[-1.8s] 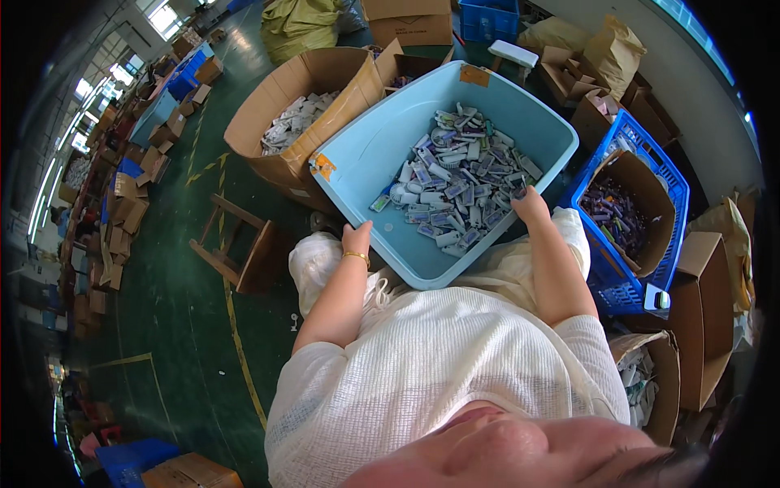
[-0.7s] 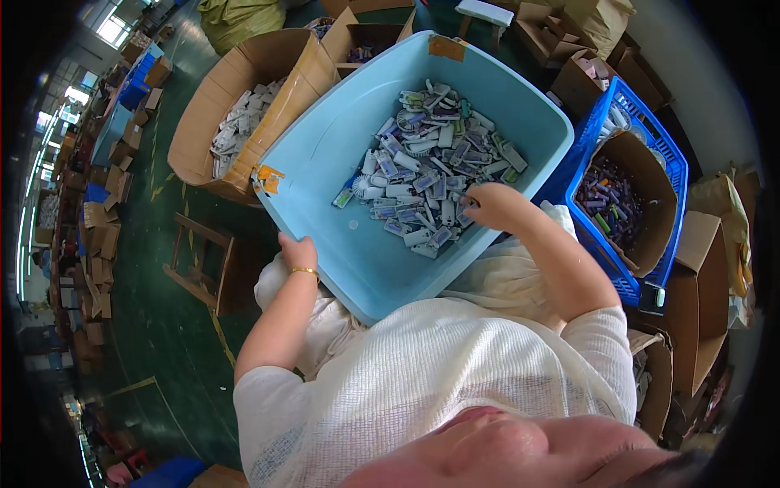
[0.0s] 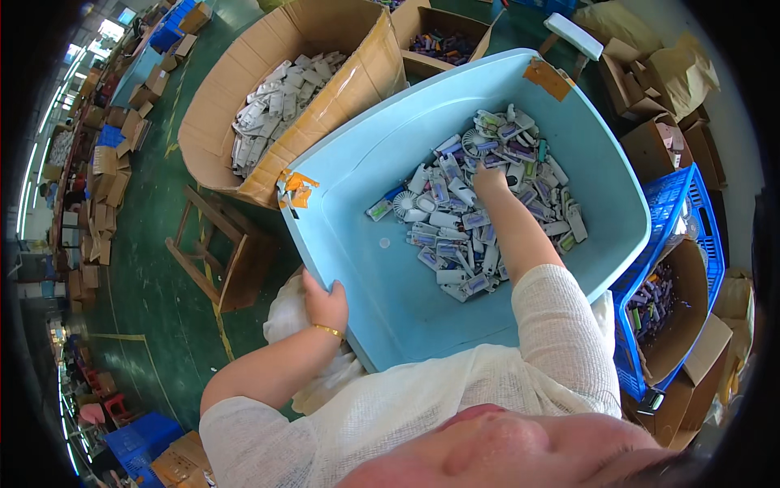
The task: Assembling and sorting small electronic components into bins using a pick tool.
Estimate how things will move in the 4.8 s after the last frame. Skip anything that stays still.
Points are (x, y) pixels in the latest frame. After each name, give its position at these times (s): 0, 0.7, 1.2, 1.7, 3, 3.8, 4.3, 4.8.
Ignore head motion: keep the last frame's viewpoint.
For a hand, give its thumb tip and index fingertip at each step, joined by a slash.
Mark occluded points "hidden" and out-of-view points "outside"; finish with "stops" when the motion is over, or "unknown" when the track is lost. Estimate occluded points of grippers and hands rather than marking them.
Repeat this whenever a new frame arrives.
black-handled pick tool: (498, 248) (484, 311) (439, 319) (427, 322) (446, 320) (590, 285) (606, 272) (553, 300)
white plastic casing: hidden (437, 319) (409, 298) (415, 298) (424, 328) (398, 306) (399, 264) hidden
purple battery cell: hidden hidden (409, 303) (415, 304) (436, 319) (604, 273) hidden hidden
left hand: (335, 282)/(305, 264) (415, 321)/(406, 286) (403, 276)/(419, 260) (409, 272)/(423, 262) (426, 293)/(445, 305) (397, 279)/(414, 285) (390, 242)/(410, 245) (433, 219)/(428, 212)
right hand: (481, 186)/(480, 179) (447, 301)/(444, 302) (446, 324)/(439, 322) (439, 333)/(437, 331) (443, 332)/(445, 316) (608, 271)/(601, 271) (608, 270)/(615, 254) (557, 273)/(557, 253)

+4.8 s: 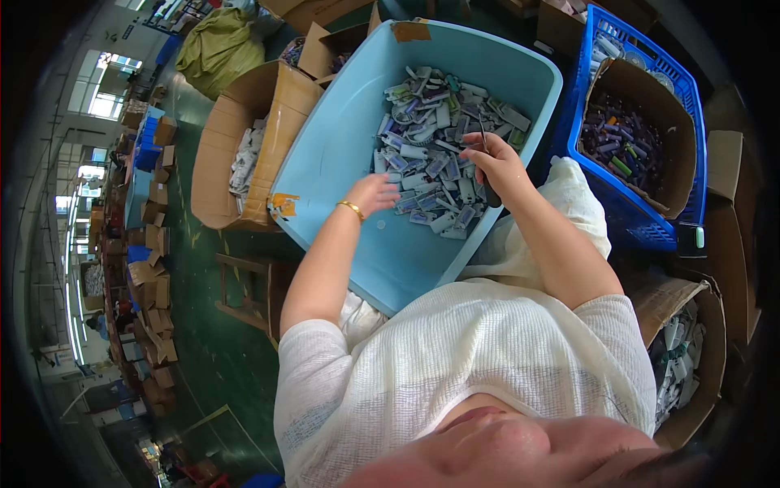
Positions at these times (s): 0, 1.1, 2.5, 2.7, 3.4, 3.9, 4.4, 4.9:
black-handled pick tool: (489, 177) (479, 186) (423, 210) (440, 176) (447, 169) (469, 169) (493, 169) (518, 171)
white plastic casing: hidden (442, 199) (403, 208) (413, 218) (408, 213) (390, 199) hidden hidden
left hand: (384, 177)/(385, 177) (436, 207)/(432, 207) (411, 220)/(402, 198) (418, 225)/(412, 206) (413, 222)/(407, 205) (387, 202)/(390, 196) (631, 245)/(652, 208) (446, 221)/(443, 211)
right hand: (471, 152)/(467, 140) (464, 166)/(458, 164) (429, 209)/(431, 211) (435, 181)/(435, 190) (441, 172)/(441, 187) (436, 216)/(437, 213) (435, 180)/(432, 174) (526, 140)/(517, 137)

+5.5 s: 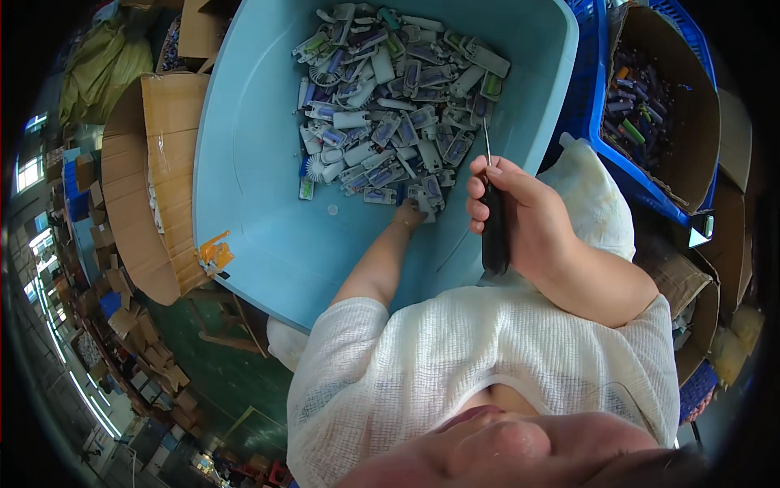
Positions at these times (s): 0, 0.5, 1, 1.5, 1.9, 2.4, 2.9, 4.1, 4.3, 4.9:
black-handled pick tool: (492, 213) (455, 224) (395, 248) (388, 263) (405, 236) hidden hidden hidden hidden hidden
white plastic casing: (420, 203) (365, 186) (366, 255) (367, 264) (373, 268) (316, 220) (633, 250) hidden hidden hidden
left hand: (426, 216)/(415, 203) (362, 189)/(367, 173) (341, 254)/(371, 217) (346, 268)/(371, 229) (347, 273)/(380, 238) (334, 222)/(295, 211) (599, 206)/(593, 184) (391, 233)/(385, 213) (368, 235)/(361, 224) (371, 236)/(371, 225)
right hand: (492, 168)/(479, 171) (440, 195)/(415, 187) (404, 255)/(406, 248) (402, 271)/(405, 273) (407, 241)/(411, 248) (403, 226)/(404, 228) (460, 136)/(451, 139) (559, 196)/(561, 191) (534, 205)/(536, 202) (538, 192)/(539, 190)

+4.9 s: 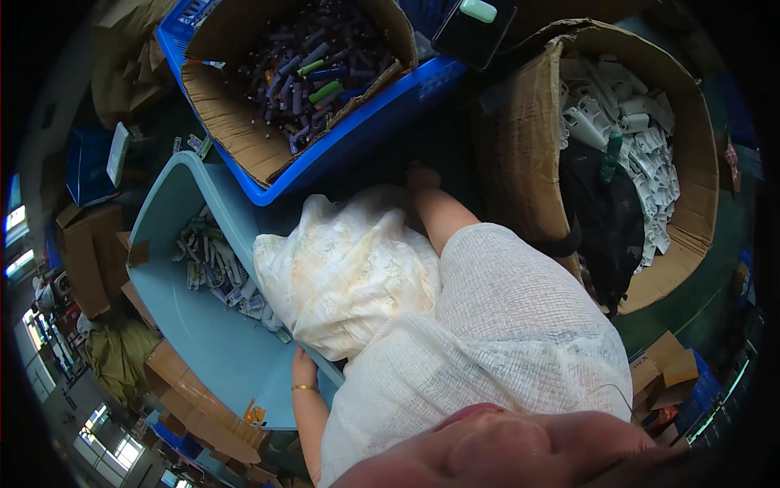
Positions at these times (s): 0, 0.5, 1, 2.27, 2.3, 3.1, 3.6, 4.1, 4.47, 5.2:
black-handled pick tool: hidden hidden (569, 73) (259, 340) (258, 340) (309, 368) (292, 361) (289, 370) (285, 382) (291, 389)
white plastic casing: hidden (384, 132) (618, 82) hidden hidden hidden hidden hidden hidden hidden
white plastic casing: hidden hidden hidden hidden hidden (249, 326) (254, 369) (260, 381) (259, 386) (274, 365)
purple battery cell: hidden hidden hidden hidden hidden (254, 331) (260, 371) (266, 383) (261, 387) (271, 380)
left hand: (310, 344)/(309, 335) (296, 340)/(295, 330) (291, 352)/(290, 341) (279, 279)/(267, 269) (276, 277)/(265, 268) (241, 332)/(237, 315) (240, 380)/(243, 357) (241, 391)/(252, 369) (242, 397)/(242, 374) (263, 372)/(278, 360)
right hand: (410, 175)/(414, 171) (384, 132)/(389, 130) (589, 46)/(589, 18) (235, 320)/(235, 320) (235, 320)/(235, 321) (291, 380)/(292, 374) (296, 363)/(299, 356) (296, 372)/(302, 367) (290, 385)/(302, 377) (300, 386)/(289, 384)

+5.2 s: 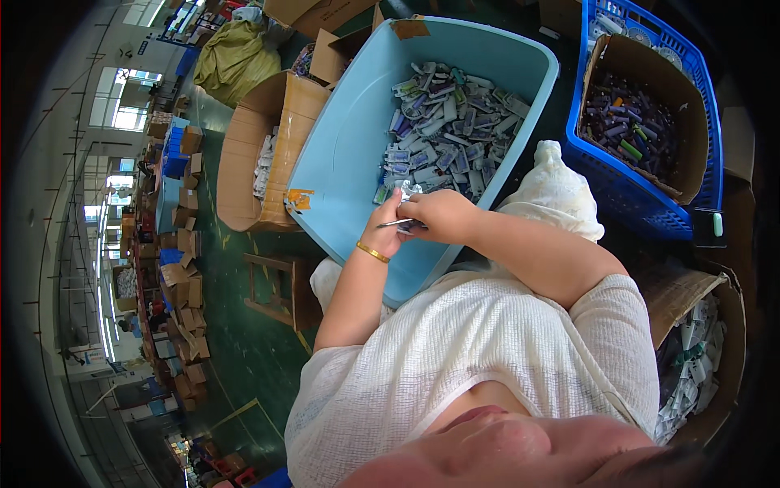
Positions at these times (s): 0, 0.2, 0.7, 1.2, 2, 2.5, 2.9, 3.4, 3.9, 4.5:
black-handled pick tool: (406, 223) (404, 229) (411, 201) (432, 180) (500, 132) (447, 164) (557, 96) (522, 146) (503, 145) (451, 179)
white plastic casing: (408, 198) (407, 200) (410, 210) (411, 205) (365, 234) (245, 163) hidden hidden hidden hidden
purple battery cell: (399, 200) (404, 202) (409, 198) (412, 180) (481, 105) (429, 173) hidden hidden hidden hidden
left hand: (396, 189)/(416, 199) (393, 188)/(415, 197) (395, 192)/(416, 195) (398, 188)/(416, 191) (353, 219)/(372, 219) (268, 176)/(275, 178) (436, 223)/(436, 219) (461, 219)/(454, 207) (471, 208)/(461, 202) (426, 193)/(424, 167)
right hand: (416, 231)/(410, 219) (416, 231)/(412, 218) (416, 207)/(414, 193) (415, 186)/(419, 186) (485, 103)/(484, 112) (434, 175)/(430, 169) (537, 93)/(553, 78) (511, 122)/(506, 115) (496, 134)/(488, 133) (454, 180)/(453, 188)

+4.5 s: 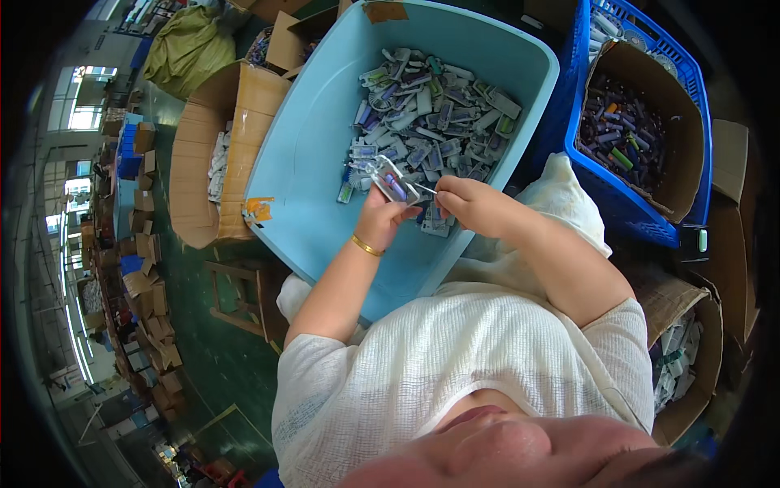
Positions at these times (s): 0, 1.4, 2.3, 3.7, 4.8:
black-handled pick tool: (436, 194) (405, 247) (460, 215) (481, 208) (456, 225)
white plastic casing: (394, 182) (369, 222) (286, 317) (333, 314) (316, 325)
purple battery cell: (395, 187) (368, 223) hidden (315, 324) hidden
left hand: (403, 205)/(400, 173) (342, 210)/(367, 199) (316, 316)/(310, 314) (344, 313)/(335, 315) (321, 318)/(320, 318)
right hand: (441, 197)/(438, 203) (410, 253)/(417, 255) (436, 194)/(439, 209) (462, 193)/(470, 202) (436, 211)/(443, 220)

